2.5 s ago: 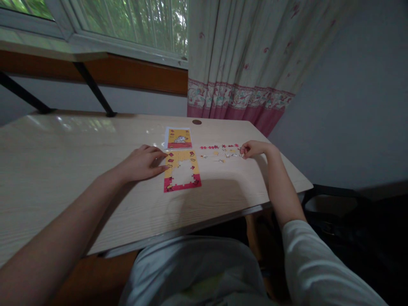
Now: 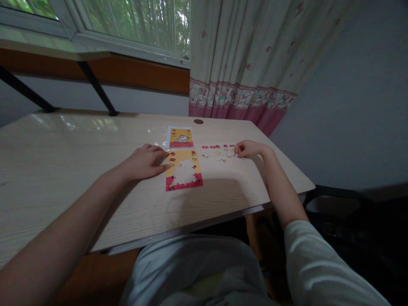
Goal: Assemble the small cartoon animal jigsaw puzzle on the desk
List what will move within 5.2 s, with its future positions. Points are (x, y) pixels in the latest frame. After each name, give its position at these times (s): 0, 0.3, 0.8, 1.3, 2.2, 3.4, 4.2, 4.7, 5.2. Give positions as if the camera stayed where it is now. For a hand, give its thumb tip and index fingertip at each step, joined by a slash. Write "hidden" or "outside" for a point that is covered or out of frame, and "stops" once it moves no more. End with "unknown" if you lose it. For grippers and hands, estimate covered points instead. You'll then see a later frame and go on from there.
white patterned puzzle piece: (237, 155) (236, 154) (224, 151) (192, 158) (189, 159) (186, 155) (193, 156) (237, 159) (237, 158)
left hand: (169, 166)/(168, 156) (169, 166)/(168, 156) (169, 166)/(169, 156) (186, 165)/(188, 165) (186, 161)/(185, 164) (186, 154)/(183, 155) (185, 156)/(181, 158) (177, 154)/(176, 157) (173, 154)/(172, 157)
right hand: (239, 158)/(238, 155) (239, 158)/(237, 155) (227, 154)/(224, 150) (193, 158)/(194, 156) (193, 159)/(193, 158) (190, 158)/(190, 158) (199, 157)/(199, 158) (240, 160)/(241, 162) (239, 160)/(242, 160)

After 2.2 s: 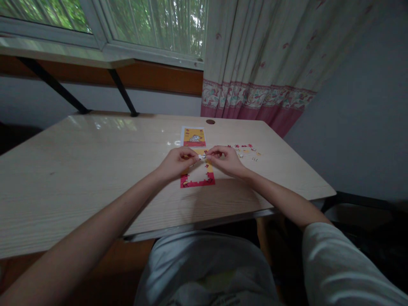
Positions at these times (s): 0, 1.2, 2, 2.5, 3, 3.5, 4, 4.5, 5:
white patterned puzzle piece: (202, 157) (199, 154) (206, 155) (249, 159) stops
left hand: (200, 159)/(198, 162) (200, 152)/(196, 153) (199, 155)/(195, 156) (191, 153)/(190, 155) (187, 152)/(186, 155) stops
right hand: (207, 158)/(206, 157) (203, 157)/(203, 157) (212, 156)/(211, 157) (253, 160)/(253, 162) (252, 160)/(254, 161) (246, 152)/(245, 151) (245, 153)/(245, 152) (242, 149)/(245, 150) (229, 154)/(230, 154)

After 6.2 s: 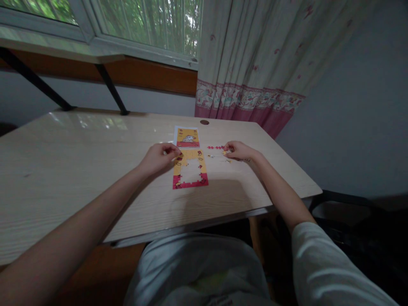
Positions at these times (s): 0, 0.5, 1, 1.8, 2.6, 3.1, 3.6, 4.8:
yellow puzzle piece: (226, 153) (208, 152) (194, 160) (191, 164) (191, 162) (214, 150) (230, 148) (241, 156)
left hand: (178, 153)/(179, 155) (185, 157)/(186, 159) (191, 158)/(190, 161) (178, 162)/(188, 163) (177, 161)/(186, 161) (177, 162)/(187, 164) (177, 164)/(188, 166) (176, 164)/(185, 167)
right hand: (227, 156)/(225, 153) (209, 153)/(211, 151) (195, 160)/(196, 155) (192, 166)/(193, 164) (195, 163)/(196, 161) (217, 149)/(219, 150) (233, 147)/(234, 147) (244, 160)/(243, 159)

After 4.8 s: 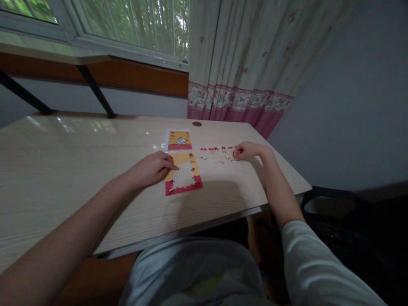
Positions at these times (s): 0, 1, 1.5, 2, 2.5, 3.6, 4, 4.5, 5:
yellow and white puzzle piece: hidden (244, 153) (220, 153) (187, 162) (185, 157) (183, 162) (183, 166) stops
left hand: (168, 168)/(178, 171) (170, 168)/(171, 160) (171, 169)/(175, 164) (186, 162)/(185, 165) (184, 158)/(183, 161) (185, 160)/(182, 158) (186, 162)/(180, 158) (166, 161)/(174, 162) (169, 166)/(180, 169)
right hand: (237, 160)/(236, 159) (244, 159)/(245, 156) (223, 153)/(222, 152) (190, 162)/(195, 160) (189, 158)/(189, 152) (186, 166)/(185, 160) (187, 167)/(183, 162) (184, 169)/(185, 166) (185, 169)/(185, 166)

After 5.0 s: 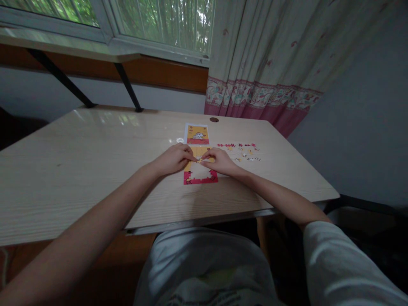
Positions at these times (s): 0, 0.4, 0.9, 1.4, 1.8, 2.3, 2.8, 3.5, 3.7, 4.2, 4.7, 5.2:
yellow and white puzzle piece: (199, 161) (198, 160) (199, 160) (252, 146) (260, 151) (259, 153) (259, 153) (260, 153) (259, 153) (259, 153) (259, 153) hidden
left hand: (187, 159)/(197, 162) (187, 159)/(196, 161) (186, 159)/(195, 162) (184, 155)/(190, 157) (183, 154)/(189, 156) (184, 153)/(188, 156) (186, 156)/(186, 151) stops
right hand: (201, 163)/(202, 160) (202, 163)/(202, 160) (203, 161)/(203, 158) (253, 147)/(253, 147) (259, 154)/(262, 154) (260, 156)/(260, 153) (260, 156)/(261, 154) (260, 156)/(261, 154) (260, 156)/(261, 154) (260, 151)/(263, 152) (261, 151)/(260, 151) (243, 152)/(242, 154)

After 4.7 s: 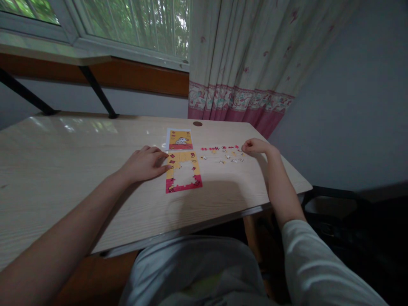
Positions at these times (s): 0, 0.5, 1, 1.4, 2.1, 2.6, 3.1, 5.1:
white puzzle piece with dark lines: (228, 157) (228, 157) (228, 157) (228, 157) (228, 157) (228, 157) (228, 157) (184, 166)
right hand: (244, 152)/(244, 153) (227, 155)/(227, 156) (237, 155)/(234, 156) (245, 156)/(243, 157) (242, 160)/(242, 159) (227, 153)/(224, 152) (227, 155)/(225, 155) (188, 167)/(187, 167)

